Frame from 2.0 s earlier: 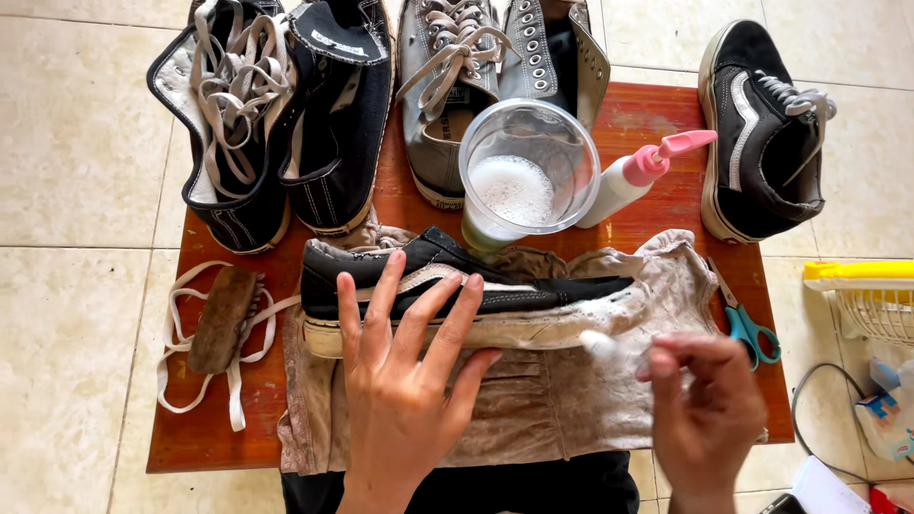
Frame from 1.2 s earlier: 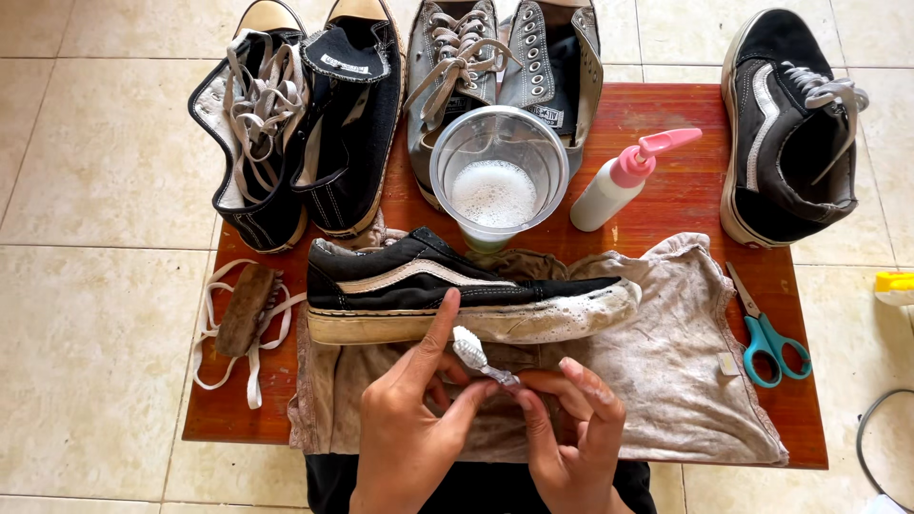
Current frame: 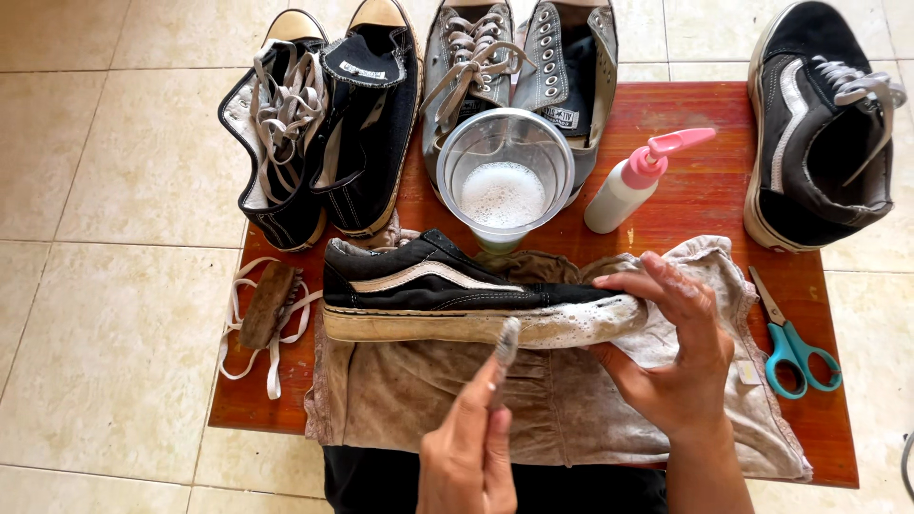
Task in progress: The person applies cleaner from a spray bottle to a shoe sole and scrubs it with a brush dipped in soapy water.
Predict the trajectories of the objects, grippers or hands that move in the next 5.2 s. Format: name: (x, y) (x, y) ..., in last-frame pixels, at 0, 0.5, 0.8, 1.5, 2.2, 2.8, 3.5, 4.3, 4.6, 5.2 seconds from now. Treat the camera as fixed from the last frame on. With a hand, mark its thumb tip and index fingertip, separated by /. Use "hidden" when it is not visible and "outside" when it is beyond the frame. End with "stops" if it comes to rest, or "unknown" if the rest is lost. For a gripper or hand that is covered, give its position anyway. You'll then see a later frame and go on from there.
clear-handled toothbrush: (500, 374) (521, 374) (531, 350) (549, 345) (511, 335) (562, 343) (479, 323) (573, 345) (549, 331) (612, 347)
left hand: (504, 412)/(496, 354) (514, 411)/(497, 351) (508, 428)/(537, 362) (521, 418)/(538, 364) (485, 406)/(492, 354) (530, 422)/(552, 357) (467, 400)/(459, 343) (531, 426)/(558, 359) (513, 415)/(541, 347) (554, 423)/(591, 356)
right hand: (587, 334)/(653, 270) (580, 360)/(650, 293) (582, 354)/(636, 291) (581, 357)/(628, 289) (577, 347)/(598, 312) (576, 344)/(596, 312) (574, 346)/(596, 311) (579, 343)/(597, 310) (578, 342)/(595, 310) (585, 338)/(596, 311)

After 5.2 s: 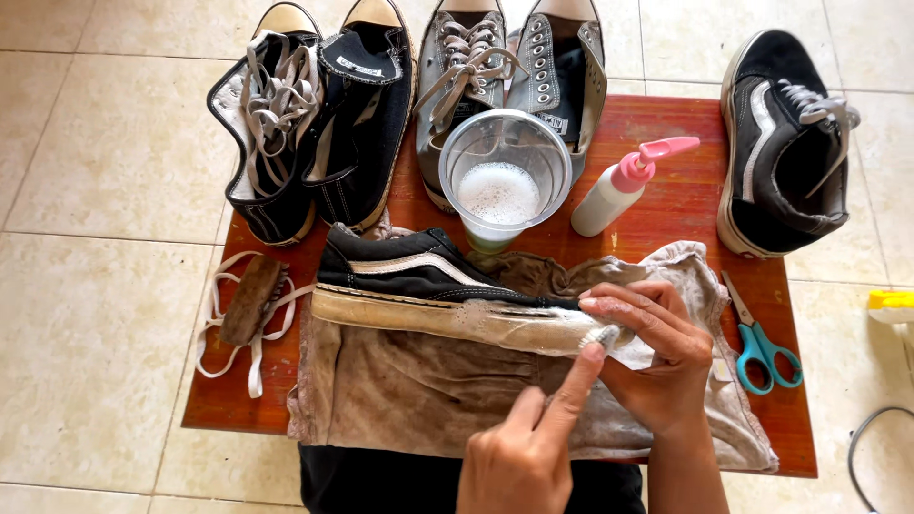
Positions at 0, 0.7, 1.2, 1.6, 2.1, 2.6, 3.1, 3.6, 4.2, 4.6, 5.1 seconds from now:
clear-handled toothbrush: (603, 341) (489, 317) (481, 318) (563, 340) (549, 328) (544, 327) (554, 328) (536, 327) (472, 308) stops
left hand: (544, 416)/(583, 350) (472, 395)/(476, 331) (467, 393)/(463, 334) (518, 418)/(548, 353) (513, 406)/(537, 338) (501, 406)/(532, 340) (507, 411)/(543, 340) (492, 407)/(522, 339) (458, 381)/(453, 320) (445, 397)/(458, 327) (448, 395)/(460, 330)

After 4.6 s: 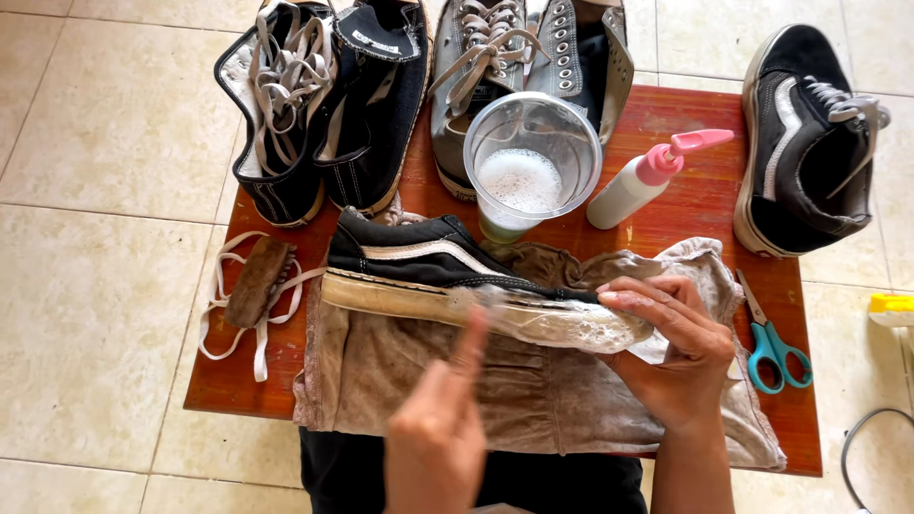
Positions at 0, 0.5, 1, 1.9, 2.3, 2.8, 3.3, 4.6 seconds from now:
clear-handled toothbrush: (486, 303) (490, 305) (533, 322) (526, 313) (577, 328) (562, 326) (553, 319) (497, 308)
left hand: (454, 390)/(473, 320) (458, 388)/(476, 324) (482, 404)/(521, 334) (496, 391)/(512, 331) (534, 405)/(566, 343) (513, 409)/(548, 343) (512, 398)/(537, 339) (475, 394)/(487, 330)

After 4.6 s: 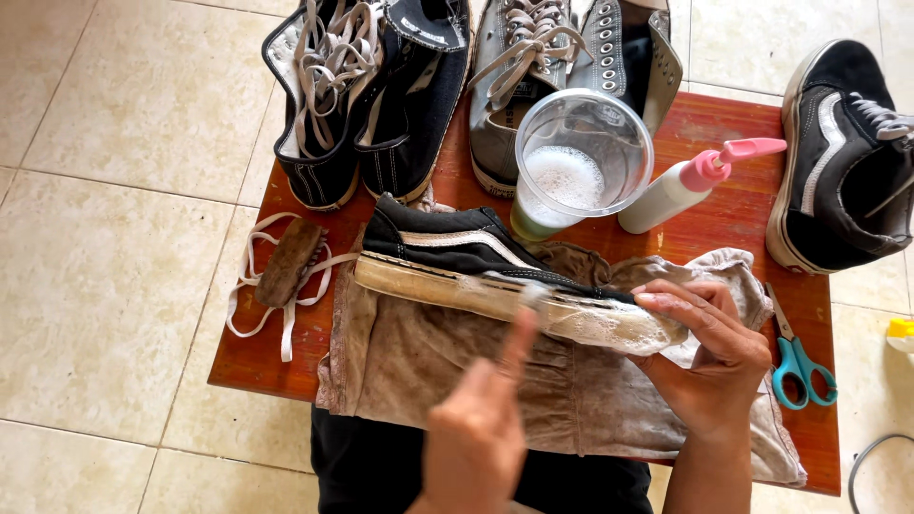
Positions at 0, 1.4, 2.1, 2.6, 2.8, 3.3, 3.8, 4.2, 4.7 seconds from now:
clear-handled toothbrush: (531, 303) (448, 290) (608, 329) (621, 333) (545, 312) (605, 323) (551, 308) (572, 319) (570, 317)
left hand: (502, 388)/(523, 324) (445, 361)/(439, 308) (550, 405)/(595, 344) (563, 410)/(611, 346) (503, 390)/(534, 328) (541, 407)/(594, 337) (507, 389)/(541, 324) (533, 391)/(557, 336) (522, 393)/(555, 335)

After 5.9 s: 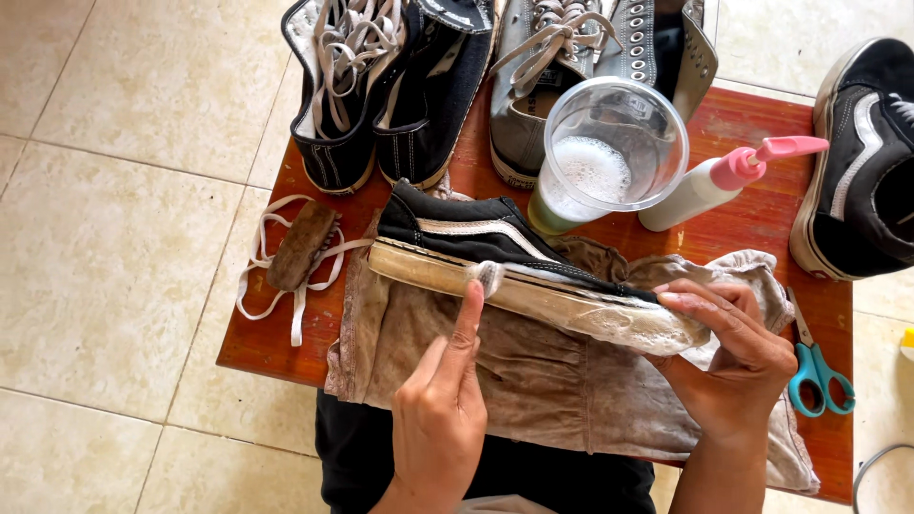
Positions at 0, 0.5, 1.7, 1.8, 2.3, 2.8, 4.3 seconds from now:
clear-handled toothbrush: (483, 281) (483, 286) (567, 318) (530, 298) (484, 285) (525, 320) (562, 317)
left hand: (469, 349)/(470, 292) (465, 360)/(474, 308) (516, 395)/(549, 334) (491, 372)/(512, 315) (466, 354)/(468, 304) (473, 395)/(508, 326) (485, 381)/(543, 316)
right hand: (634, 332)/(667, 301) (636, 330)/(667, 300) (604, 349)/(639, 295) (616, 323)/(638, 291) stops

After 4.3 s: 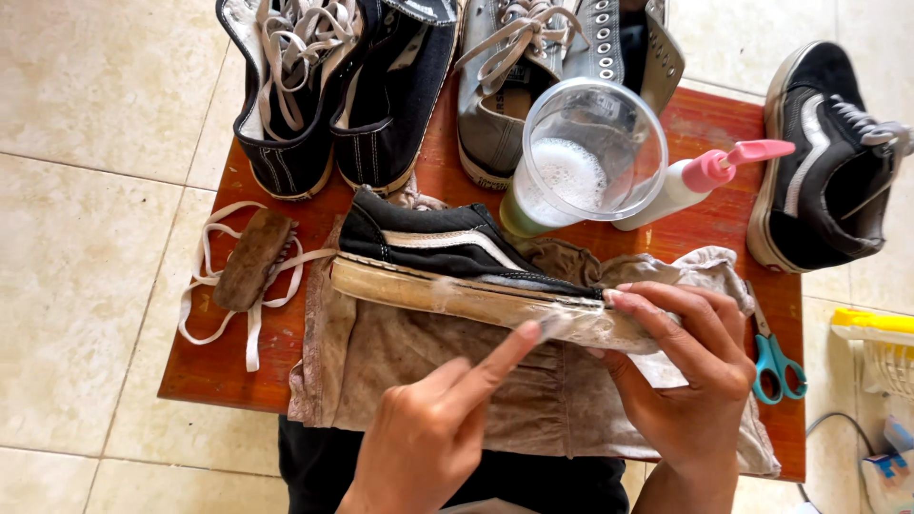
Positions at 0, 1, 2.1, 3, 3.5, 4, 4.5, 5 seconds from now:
clear-handled toothbrush: (546, 327) (442, 284) (528, 301) (517, 297) (545, 304) (573, 327) (580, 332) (549, 331)
left hand: (468, 397)/(527, 328) (425, 354)/(422, 302) (487, 390)/(517, 323) (483, 386)/(506, 322) (501, 390)/(535, 328) (521, 398)/(562, 342) (522, 411)/(564, 351) (497, 398)/(535, 349)

